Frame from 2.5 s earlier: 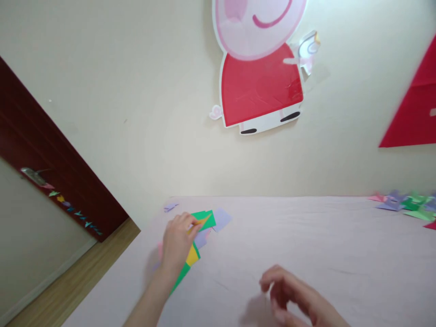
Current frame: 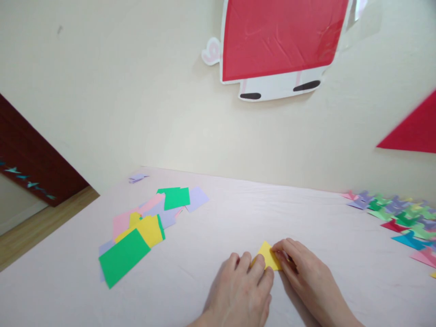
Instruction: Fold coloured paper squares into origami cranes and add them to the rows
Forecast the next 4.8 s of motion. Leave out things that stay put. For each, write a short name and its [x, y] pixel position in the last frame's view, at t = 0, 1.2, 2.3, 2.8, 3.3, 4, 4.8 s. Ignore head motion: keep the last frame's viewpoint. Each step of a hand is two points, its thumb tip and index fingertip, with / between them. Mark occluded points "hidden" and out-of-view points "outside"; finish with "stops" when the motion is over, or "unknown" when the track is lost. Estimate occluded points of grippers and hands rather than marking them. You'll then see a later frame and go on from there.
left hand: [271, 294]/[270, 269] [243, 284]/[254, 245] [262, 293]/[266, 267] [278, 315]/[266, 263] [278, 317]/[272, 268] [275, 309]/[265, 266] [259, 302]/[247, 272]
right hand: [278, 255]/[274, 259] [285, 268]/[277, 256] [284, 262]/[283, 273] [280, 254]/[273, 258] [278, 254]/[273, 259] [278, 255]/[274, 259] [298, 265]/[291, 252]

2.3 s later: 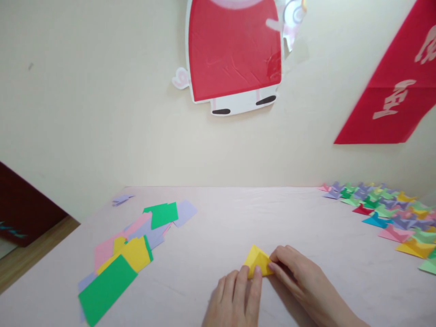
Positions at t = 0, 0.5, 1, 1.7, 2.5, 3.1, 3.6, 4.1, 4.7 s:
yellow paper square: [258, 262] [257, 261] [258, 261] [257, 260] [259, 263] [262, 270] [263, 277] [257, 268] [256, 267]
left hand: [255, 299]/[256, 270] [272, 318]/[256, 267] [271, 320]/[262, 271] [268, 313]/[256, 270] [252, 309]/[239, 280] [258, 319]/[249, 260] [249, 299]/[259, 276] [250, 298]/[255, 280] [252, 307]/[257, 282]
right hand: [271, 262]/[272, 274] [267, 255]/[262, 261] [265, 255]/[263, 261] [266, 256]/[263, 262] [285, 263]/[278, 251] [274, 274]/[264, 277] [276, 287]/[268, 288] [256, 261]/[261, 267] [253, 255]/[258, 263]

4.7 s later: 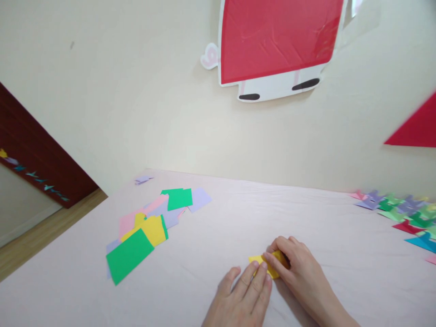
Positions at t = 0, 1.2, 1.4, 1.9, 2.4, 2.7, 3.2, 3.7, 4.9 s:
yellow paper square: [268, 264] [269, 264] [270, 264] [270, 266] [281, 278] [272, 278] [265, 261] [266, 257] [265, 256]
left hand: [261, 301]/[268, 279] [269, 295]/[267, 278] [268, 294]/[265, 280] [252, 297]/[248, 280] [272, 258]/[270, 258] [258, 279]/[259, 273] [252, 286]/[256, 262] [261, 290]/[268, 274] [265, 283]/[266, 268]
right hand: [266, 252]/[271, 261] [270, 262]/[266, 256] [271, 269]/[266, 248] [292, 267]/[281, 242] [292, 293]/[276, 264] [297, 287]/[279, 293] [272, 255]/[276, 266] [263, 246]/[267, 255] [263, 249]/[263, 245]

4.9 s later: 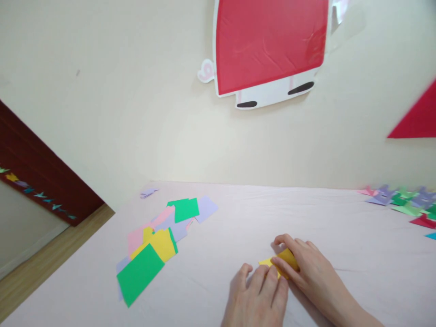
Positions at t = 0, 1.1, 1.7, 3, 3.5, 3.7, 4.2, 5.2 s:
yellow paper square: [279, 264] [279, 267] [287, 275] [265, 254] [264, 277] [268, 274] [267, 268] [266, 269]
left hand: [282, 294]/[282, 277] [269, 305]/[255, 274] [276, 289]/[276, 284] [266, 261]/[250, 225] [266, 258]/[259, 237] [268, 258]/[270, 257] [264, 257]/[265, 262] [264, 257]/[264, 264]
right hand: [276, 257]/[275, 252] [296, 266]/[283, 244] [298, 269]/[297, 278] [282, 259]/[276, 256] [279, 274]/[271, 280] [280, 266]/[276, 271] [278, 262]/[275, 263] [277, 263]/[277, 270]

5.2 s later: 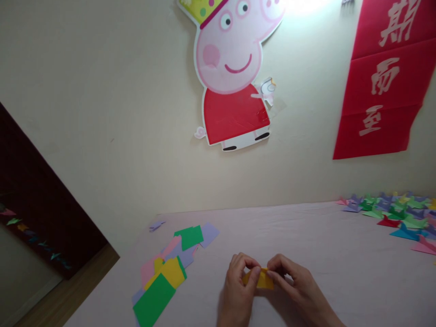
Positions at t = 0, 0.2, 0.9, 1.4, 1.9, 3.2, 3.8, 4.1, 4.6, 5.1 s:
yellow paper square: [262, 278] [262, 277] [263, 276] [264, 256] [269, 262] [269, 278] [266, 281] [262, 275] [264, 274] [269, 274]
left hand: [258, 267]/[259, 274] [258, 267]/[259, 274] [258, 266]/[257, 270] [261, 270]/[262, 278] [256, 272]/[263, 275] [263, 273]/[265, 279] [259, 270]/[261, 277] [264, 272]/[262, 274] [266, 273]/[266, 278] [267, 276]/[265, 288]
right hand: [268, 271]/[271, 278] [268, 272]/[268, 275] [271, 267]/[276, 278] [268, 274]/[266, 280] [272, 268]/[265, 263] [268, 269]/[271, 278] [267, 271]/[269, 277] [266, 267]/[268, 275] [264, 270]/[265, 272] [268, 262]/[272, 272]

